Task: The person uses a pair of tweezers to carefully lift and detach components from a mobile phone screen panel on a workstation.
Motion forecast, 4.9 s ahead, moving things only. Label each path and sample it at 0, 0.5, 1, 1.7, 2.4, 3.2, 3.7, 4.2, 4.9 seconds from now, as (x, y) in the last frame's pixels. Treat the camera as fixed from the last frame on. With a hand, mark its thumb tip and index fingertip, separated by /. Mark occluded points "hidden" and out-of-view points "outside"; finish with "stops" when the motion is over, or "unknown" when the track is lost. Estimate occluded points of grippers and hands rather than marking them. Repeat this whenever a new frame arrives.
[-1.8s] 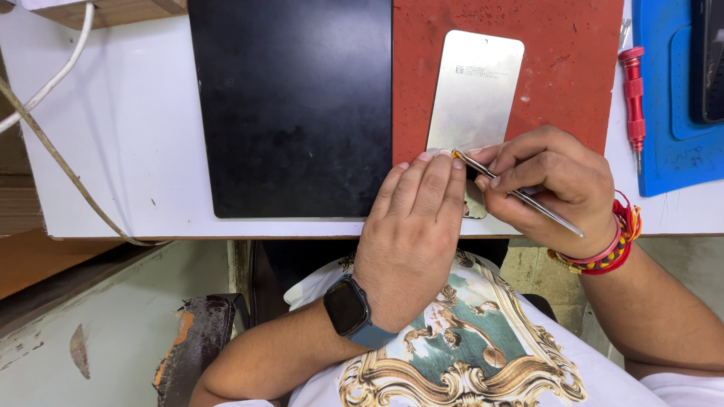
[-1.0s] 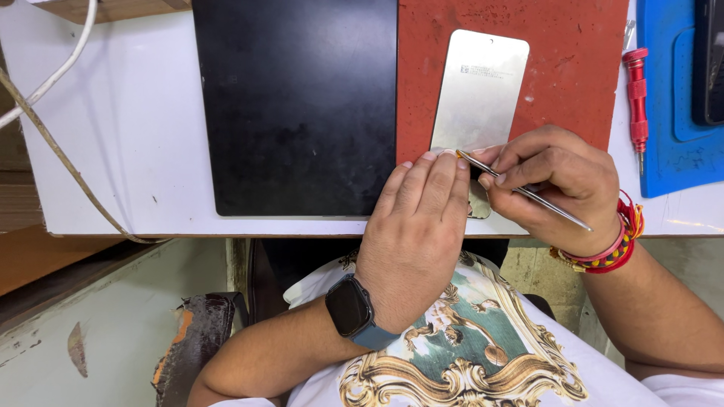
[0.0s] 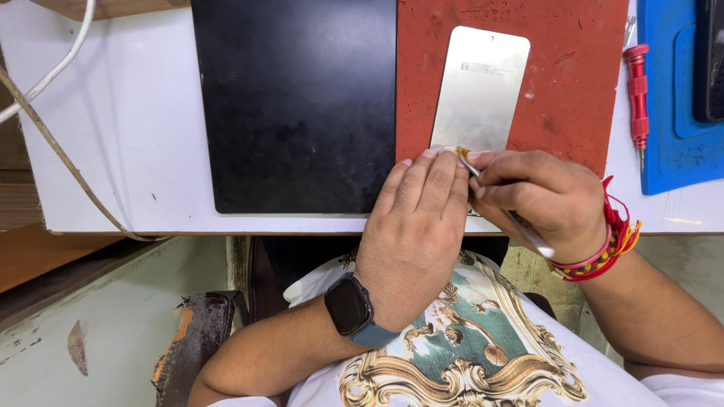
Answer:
metal tweezers: (509, 213) (515, 210) (515, 207) (542, 199) (513, 192) (577, 203) (550, 191) (551, 189) (542, 207)
left hand: (454, 212)/(458, 166) (455, 214)/(458, 166) (455, 215)/(460, 167) (450, 215)/(452, 192) (464, 225)/(460, 184) (469, 232)/(461, 185) (472, 236)/(461, 185) (471, 238)/(462, 185) (468, 232)/(462, 185)
right hand: (468, 195)/(487, 191) (468, 195)/(496, 192) (469, 195)/(495, 188) (503, 160)/(512, 163) (471, 187)/(471, 173) (531, 183)/(559, 182) (505, 186)/(528, 185) (505, 187)/(524, 185) (499, 199)/(523, 197)

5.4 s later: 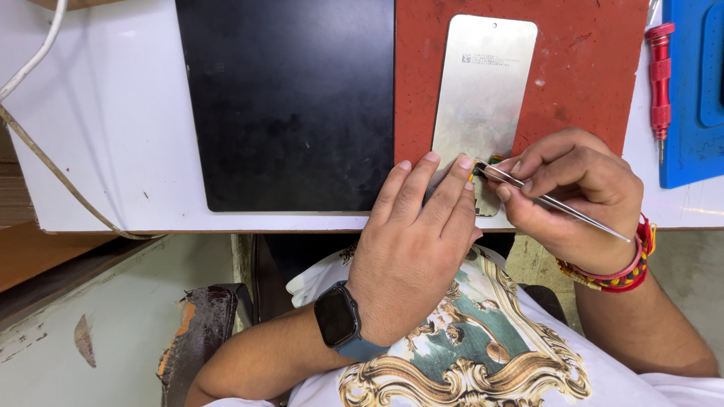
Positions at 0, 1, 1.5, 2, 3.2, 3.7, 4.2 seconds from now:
metal tweezers: (552, 202) (552, 209) (549, 217) (541, 225) (532, 234) stops
right hand: (506, 193)/(532, 192) (505, 203)/(531, 200) (497, 208)/(527, 210) (491, 212)/(517, 213) (483, 221)/(514, 224) (486, 220)/(514, 221) (480, 222)/(512, 224)

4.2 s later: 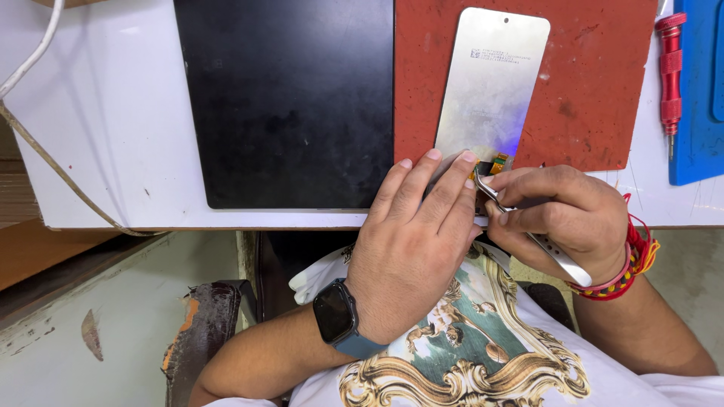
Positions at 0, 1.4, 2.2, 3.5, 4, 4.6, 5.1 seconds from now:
metal tweezers: (534, 233) (549, 219) (551, 217) (580, 213) (523, 215) (529, 207) (516, 212)
left hand: (472, 228)/(468, 178) (474, 227)/(471, 182) (476, 227)/(472, 181) (448, 190)/(481, 147) (439, 192)/(478, 150) (440, 194)/(486, 129) (433, 197)/(485, 131)
right hand: (483, 219)/(516, 221) (496, 203)/(533, 207) (501, 198)/(536, 204) (534, 184)/(562, 190) (463, 223)/(478, 188) (474, 204)/(477, 177) (471, 224)/(469, 200)

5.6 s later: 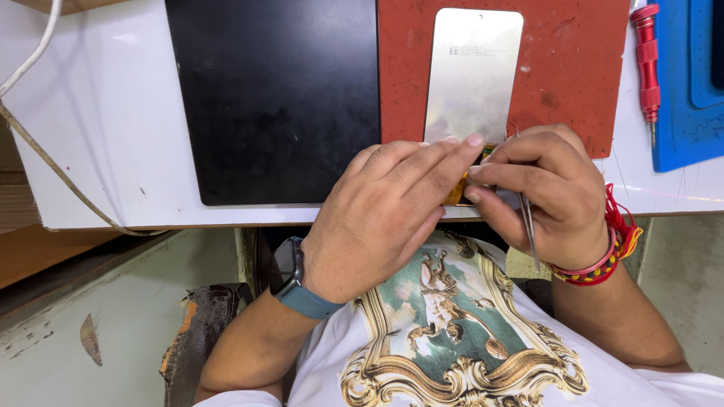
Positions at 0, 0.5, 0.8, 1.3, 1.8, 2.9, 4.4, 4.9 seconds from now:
metal tweezers: (526, 203) (519, 216) (531, 202) (511, 205) (535, 197) (535, 235) (593, 211) (544, 203)
silver phone screen panel with orange flex cable: (469, 105) (483, 99) (482, 99) (485, 101) (487, 102) (477, 105) (469, 79) (471, 79)
left hand: (441, 206)/(476, 136) (439, 207)/(468, 177) (436, 202)/(455, 172) (452, 208)/(465, 162) (458, 190)/(469, 140) (463, 208)/(471, 154) (439, 213)/(456, 187) (446, 215)/(458, 188)
right hand: (471, 190)/(481, 172) (484, 199)/(491, 169) (492, 186)/(503, 150) (466, 207)/(482, 166) (486, 170)/(498, 139) (482, 212)/(484, 210) (559, 192)/(581, 190) (507, 167)/(500, 155)

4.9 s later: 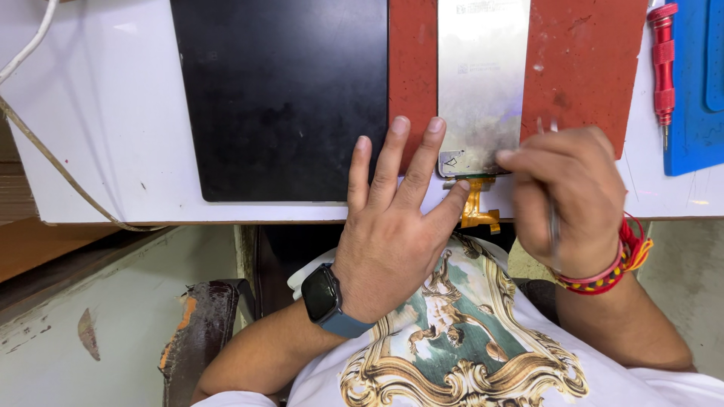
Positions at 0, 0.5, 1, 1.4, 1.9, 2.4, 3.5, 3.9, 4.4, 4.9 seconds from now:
metal tweezers: (553, 203) (584, 208) (578, 238) (565, 224) (573, 216) (571, 217) (573, 217) (576, 217) (567, 223) (562, 224)
right hand: (516, 166)/(509, 154) (548, 175)/(552, 176) (537, 214)/(563, 219) (523, 200)/(556, 206) (526, 193)/(553, 201) (525, 192)/(554, 201) (526, 190)/(553, 200) (533, 192)/(561, 196) (529, 196)/(563, 198) (518, 193)/(545, 205)

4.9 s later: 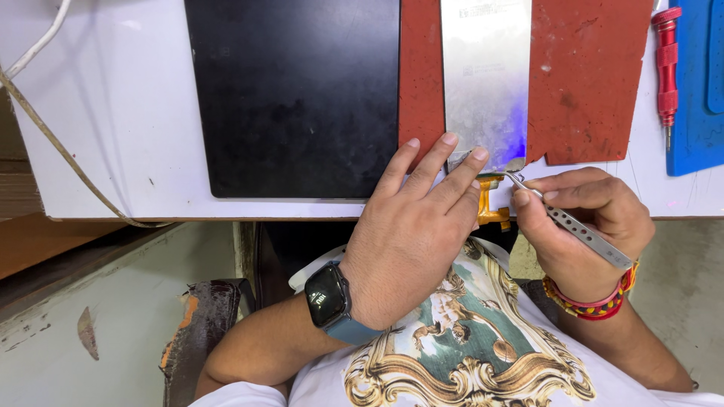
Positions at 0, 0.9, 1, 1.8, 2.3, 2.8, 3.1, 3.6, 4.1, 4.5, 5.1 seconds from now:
metal tweezers: (569, 223) (572, 220) (573, 218) (567, 224) (560, 228) (556, 227) (553, 228) (542, 227) (534, 225) (557, 229) (549, 228)
right hand: (524, 192)/(552, 204) (524, 192)/(549, 207) (524, 192)/(548, 205) (524, 196)/(548, 211) (520, 198)/(546, 212) (513, 201)/(538, 216) (511, 203)/(538, 215) (500, 206)/(526, 212) (492, 206)/(520, 208) (511, 198)/(543, 208) (505, 200)/(536, 214)

